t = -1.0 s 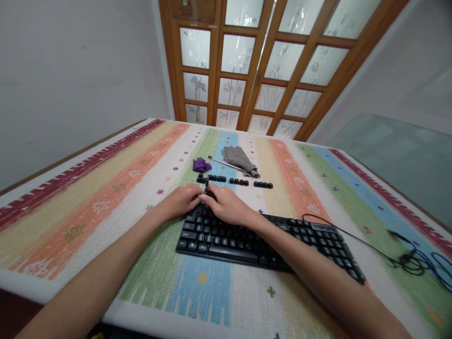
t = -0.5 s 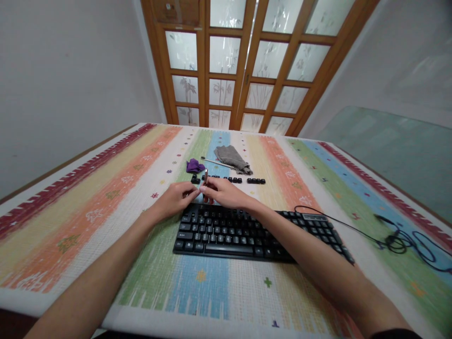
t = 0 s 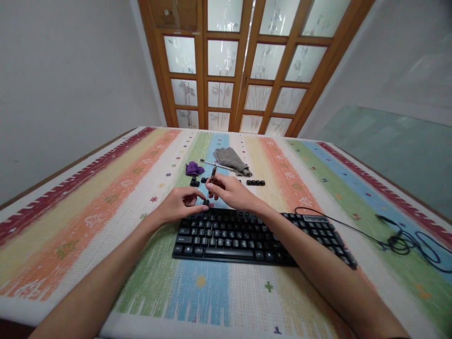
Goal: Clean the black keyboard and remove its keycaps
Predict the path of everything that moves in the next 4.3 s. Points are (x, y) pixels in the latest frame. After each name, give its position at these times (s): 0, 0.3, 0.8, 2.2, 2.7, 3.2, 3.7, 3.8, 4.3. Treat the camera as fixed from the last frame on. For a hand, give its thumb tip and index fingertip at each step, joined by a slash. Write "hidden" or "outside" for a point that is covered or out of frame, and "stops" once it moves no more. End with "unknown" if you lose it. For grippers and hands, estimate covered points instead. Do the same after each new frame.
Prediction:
wire keycap puller: (212, 179) (212, 180) (214, 180) (224, 174) stops
black keycap: (206, 202) (206, 203) (206, 203) (201, 188) (201, 194) (201, 195) (201, 195) (201, 192) hidden
left hand: (206, 207)/(204, 202) (206, 207)/(203, 203) (204, 207)/(201, 204) (200, 192)/(202, 192) (199, 197)/(201, 200) (200, 196)/(203, 196) (200, 197)/(202, 197) (200, 195)/(202, 195) (200, 188)/(203, 188)
right hand: (206, 186)/(207, 190) (208, 190)/(206, 192) (209, 192)/(209, 194) (218, 181)/(219, 184) stops

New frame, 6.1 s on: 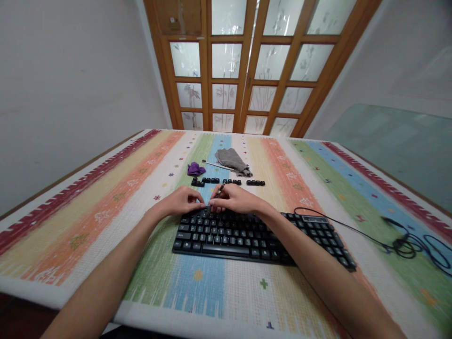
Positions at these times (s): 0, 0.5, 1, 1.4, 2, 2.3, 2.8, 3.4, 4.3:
wire keycap puller: (219, 192) (211, 199) (202, 199) (203, 191) (211, 181) (214, 180) (215, 181) (221, 178) (225, 174)
black keycap: hidden hidden hidden hidden (208, 206) (211, 203) (207, 205) (203, 198) (200, 196)
left hand: (206, 207)/(203, 209) (203, 206)/(201, 210) (200, 206)/(195, 211) (203, 206)/(195, 211) (204, 209)/(205, 204) (209, 209)/(208, 206) (206, 210)/(203, 206) (204, 201)/(199, 198) (200, 198)/(199, 195)
right hand: (208, 205)/(212, 206) (205, 213)/(207, 209) (199, 211)/(202, 208) (200, 201)/(203, 203) (207, 190)/(206, 193) (209, 190)/(208, 193) (209, 191)/(208, 194) (213, 184)/(214, 188) (219, 181)/(219, 182)

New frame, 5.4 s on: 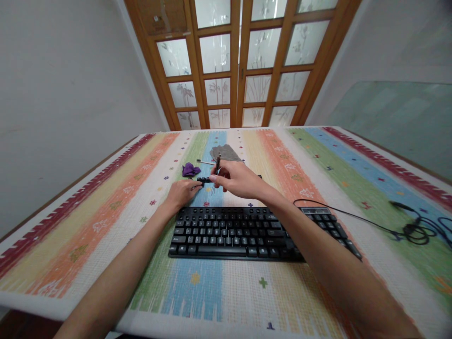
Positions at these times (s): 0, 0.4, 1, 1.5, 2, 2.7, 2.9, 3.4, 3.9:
wire keycap puller: (218, 169) (217, 169) (213, 178) (218, 196) (223, 197) (205, 206) (201, 207) (206, 188) (217, 183)
left hand: (200, 187)/(201, 185) (199, 187)/(200, 180) (198, 186)/(196, 180) (203, 198)/(201, 202) (207, 204)/(207, 208) (204, 206)/(203, 212) (201, 206)/(201, 213) (205, 206)/(203, 211) (206, 211)/(208, 206)
right hand: (211, 178)/(211, 179) (209, 179)/(211, 180) (206, 193)/(207, 192) (209, 213)/(209, 210) (209, 208)/(215, 206) (200, 219)/(205, 217) (196, 218)/(200, 216) (202, 198)/(205, 203) (210, 191)/(212, 196)

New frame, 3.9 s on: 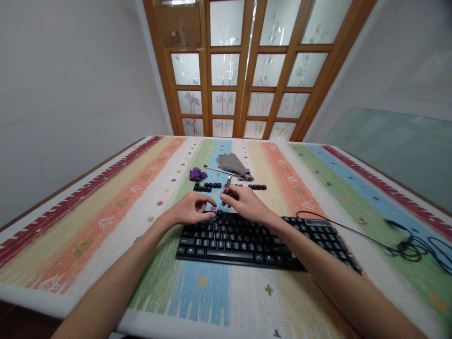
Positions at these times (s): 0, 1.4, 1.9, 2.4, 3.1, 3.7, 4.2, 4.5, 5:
wire keycap puller: (227, 188) (232, 186) (234, 183) (234, 184) (236, 183) (236, 184) (237, 190) (237, 200) (237, 200)
black keycap: (220, 213) (214, 203) (210, 200) (210, 199) (214, 192) stops
left hand: (215, 215)/(216, 211) (214, 207)/(208, 203) (210, 203)/(207, 202) (208, 201)/(208, 198) (212, 195)/(213, 193) (212, 191)/(212, 190) (207, 195)/(206, 195) (215, 207)/(214, 209) (216, 209)/(213, 213)
right hand: (220, 196)/(221, 201) (225, 189)/(225, 193) (227, 188)/(227, 190) (226, 192)/(225, 194) (228, 193)/(227, 194) (227, 194)/(227, 195) (228, 203)/(229, 202) (227, 212)/(228, 212) (225, 208)/(229, 209)

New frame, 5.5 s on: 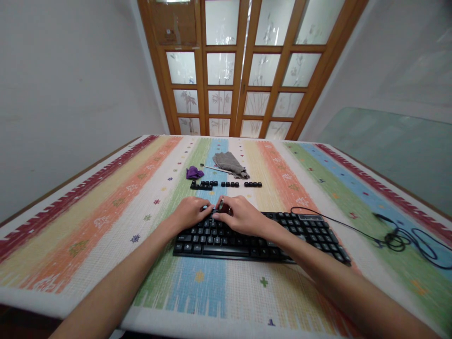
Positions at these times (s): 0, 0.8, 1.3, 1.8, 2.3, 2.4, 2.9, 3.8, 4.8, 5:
wire keycap puller: (220, 205) (226, 188) (229, 192) (228, 191) (231, 187) (233, 186) (236, 183) (247, 175) (244, 178) (242, 183)
black keycap: hidden hidden (225, 213) (221, 207) (220, 205) (222, 204) (217, 196) (217, 190) (215, 186) (215, 186)
left hand: (212, 207)/(209, 212) (212, 213)/(217, 211) (220, 216)/(217, 214) (222, 211)/(219, 207) (222, 212)/(219, 207) (221, 210)/(219, 204) (217, 200)/(218, 198) (216, 194)/(216, 194) (215, 189)/(216, 188) (214, 189)/(216, 187)
right hand: (214, 215)/(217, 212) (221, 197)/(221, 201) (224, 201)/(222, 202) (223, 201)/(221, 200) (225, 199)/(223, 199) (226, 197)/(224, 197) (230, 192)/(228, 192) (240, 185)/(237, 185) (235, 191)/(234, 190) (234, 195)/(234, 194)

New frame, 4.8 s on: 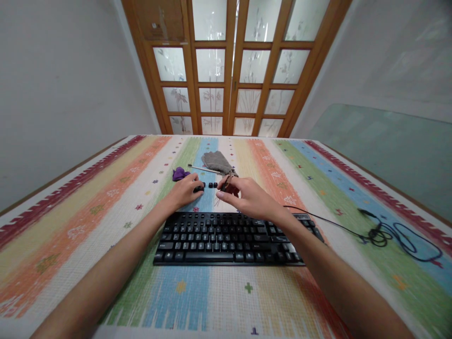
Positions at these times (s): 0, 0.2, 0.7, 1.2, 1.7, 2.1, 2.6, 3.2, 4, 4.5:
wire keycap puller: (227, 181) (225, 186) (222, 201) (222, 203) (209, 207) (213, 194) (220, 186) (221, 184) (229, 174) (232, 174)
black keycap: hidden hidden hidden hidden hidden hidden (213, 211) (213, 205) (213, 190) (215, 189)
left hand: (202, 191)/(203, 190) (201, 191)/(203, 188) (200, 192)/(202, 186) (209, 207)/(199, 208) (203, 215)/(197, 215) (206, 217)/(200, 214) (212, 216)/(209, 210) (218, 212)/(210, 205) (215, 194)/(215, 191) (219, 194)/(217, 190)
right hand: (217, 195)/(217, 193) (216, 198)/(217, 198) (214, 216)/(215, 213) (212, 218)/(214, 214) (205, 219)/(206, 219) (206, 204)/(208, 209) (213, 197)/(214, 200) (216, 195)/(214, 197) (220, 182)/(220, 183) (223, 181)/(222, 182)

